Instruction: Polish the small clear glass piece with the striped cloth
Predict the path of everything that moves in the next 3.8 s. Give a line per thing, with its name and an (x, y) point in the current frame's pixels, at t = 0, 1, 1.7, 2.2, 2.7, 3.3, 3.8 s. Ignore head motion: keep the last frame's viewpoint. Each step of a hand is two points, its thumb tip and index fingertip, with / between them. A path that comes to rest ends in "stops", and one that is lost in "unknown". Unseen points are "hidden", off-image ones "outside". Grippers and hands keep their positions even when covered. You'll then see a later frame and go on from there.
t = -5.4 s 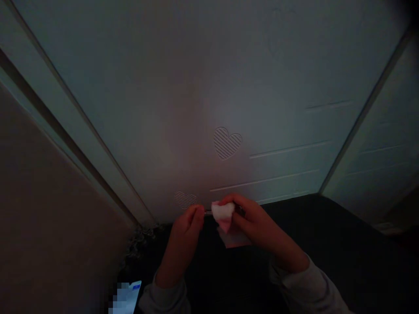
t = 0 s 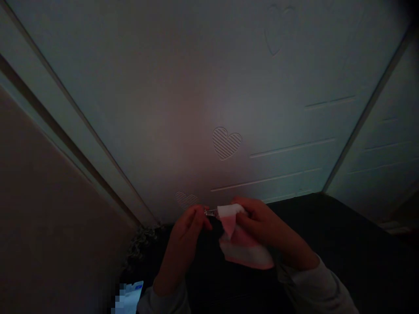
small clear stemmed glass: (216, 213) (218, 212) (219, 209) (220, 209) (219, 213) (212, 214) (209, 218)
pink and white striped cloth: (238, 237) (235, 223) (233, 208) (236, 215) (238, 227) (233, 238) (237, 248)
left hand: (202, 206)/(210, 216) (211, 214)/(210, 202) (209, 212)/(209, 202) (199, 206)/(203, 203) (203, 208)/(206, 204) (201, 206)/(205, 212) (199, 203)/(200, 229)
right hand: (234, 216)/(236, 222) (239, 217)/(227, 211) (238, 203)/(238, 192) (236, 202)/(225, 196) (232, 209)/(219, 200) (225, 214)/(214, 212) (226, 216)/(215, 212)

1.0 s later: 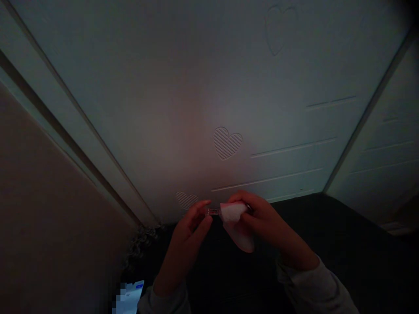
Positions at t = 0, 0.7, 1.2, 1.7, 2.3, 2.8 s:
small clear stemmed glass: (219, 212) (220, 209) (221, 209) (220, 212) (213, 214) (211, 218)
pink and white striped cloth: (236, 223) (234, 208) (237, 215) (239, 226) (234, 238) (238, 248)
left hand: (212, 214)/(211, 201) (211, 212)/(210, 202) (200, 206)/(204, 203) (204, 208)/(208, 204) (202, 205)/(206, 211) (200, 203)/(201, 229)
right hand: (240, 217)/(228, 211) (239, 203)/(240, 192) (237, 202)/(226, 196) (233, 209)/(220, 200) (226, 214)/(215, 212) (227, 216)/(216, 212)

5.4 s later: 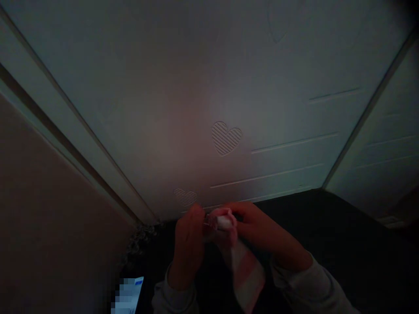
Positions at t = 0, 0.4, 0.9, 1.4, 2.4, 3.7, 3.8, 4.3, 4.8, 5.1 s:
small clear stemmed glass: (213, 222) (215, 232) (213, 225) (212, 217) (209, 222) (219, 222) stops
pink and white striped cloth: (238, 252) (245, 262) (241, 251) (237, 241) (229, 236) (238, 237) (239, 236) (243, 236) (239, 241) (240, 245)
right hand: (218, 225)/(213, 230) (221, 242)/(222, 245) (218, 230)/(224, 236) (221, 219)/(228, 228) (225, 226)/(217, 230) (234, 229)/(228, 220) (234, 229)/(228, 219) (231, 225)/(216, 219) stops

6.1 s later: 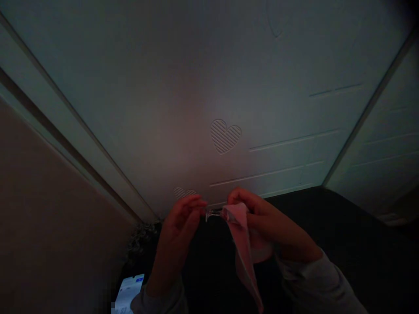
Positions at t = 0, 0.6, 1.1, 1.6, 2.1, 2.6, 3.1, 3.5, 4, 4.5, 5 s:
small clear stemmed glass: (221, 215) (219, 217) (220, 216) (222, 216) (223, 214) (222, 217) (218, 199) (210, 200) (214, 194) (209, 201) (206, 207)
pink and white striped cloth: (244, 242) (240, 237) (239, 237) (236, 236) (247, 246) (252, 255) (228, 223) (218, 225) (224, 223) (221, 225) (223, 235)
left hand: (204, 211)/(203, 198) (204, 202)/(210, 212) (208, 206)/(212, 214) (214, 214)/(215, 206) (212, 223)/(216, 210) (211, 224)/(214, 217) (218, 214)/(217, 223) (216, 210)/(216, 216) (226, 222)/(219, 212) (224, 211)/(219, 201) (216, 213)/(211, 216)
right hand: (229, 220)/(229, 212) (233, 221)/(225, 215) (233, 220)/(226, 214) (234, 224)/(227, 212) (227, 219)/(227, 207) (225, 219)/(226, 211) (231, 212)/(224, 196) (223, 210)/(217, 201) (225, 207)/(221, 197) (223, 209)/(219, 204) (216, 214)/(220, 208)

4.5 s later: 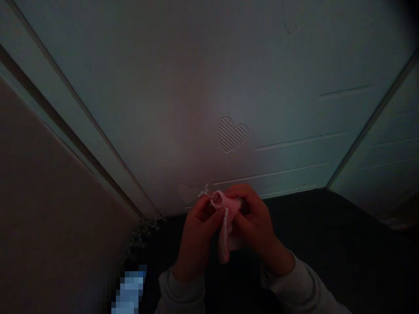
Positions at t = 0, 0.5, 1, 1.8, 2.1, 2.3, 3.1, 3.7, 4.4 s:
small clear stemmed glass: (215, 198) (212, 203) (216, 201) (209, 208) (211, 209) (212, 208) (215, 210) (213, 211) (222, 208)
pink and white striped cloth: (227, 222) (228, 231) (234, 231) (227, 228) (229, 234) (229, 233) (229, 225) (227, 228) (234, 224)
left hand: (230, 208)/(224, 199) (221, 210)/(216, 213) (234, 219)/(226, 217) (198, 197)/(203, 196) (199, 199)/(203, 195) (201, 203)/(202, 196) (197, 202)/(201, 207) (201, 202)/(203, 214) (210, 211)/(210, 207)
right hand: (228, 206)/(225, 201) (221, 211)/(225, 204) (222, 212)/(226, 202) (224, 218)/(211, 207) (226, 220)/(211, 207) (225, 217)/(215, 206) (233, 219)/(218, 211) (230, 221)/(206, 209) (231, 217)/(215, 198)

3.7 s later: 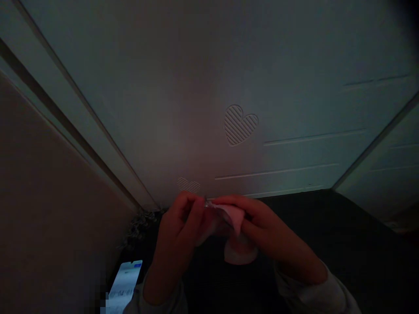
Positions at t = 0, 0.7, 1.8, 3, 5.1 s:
small clear stemmed glass: (215, 208) (225, 206) (224, 220) hidden (210, 195)
pink and white striped cloth: (230, 228) (238, 225) (229, 229) (229, 233) (230, 225)
left hand: (203, 199)/(204, 212) (212, 209)/(211, 204) (206, 207)/(205, 207) (222, 227)/(225, 232) (228, 197)/(224, 197)
right hand: (232, 220)/(207, 206) (234, 216)/(218, 195) (229, 225)/(215, 216) (235, 222)/(220, 213) (232, 206)/(227, 199)

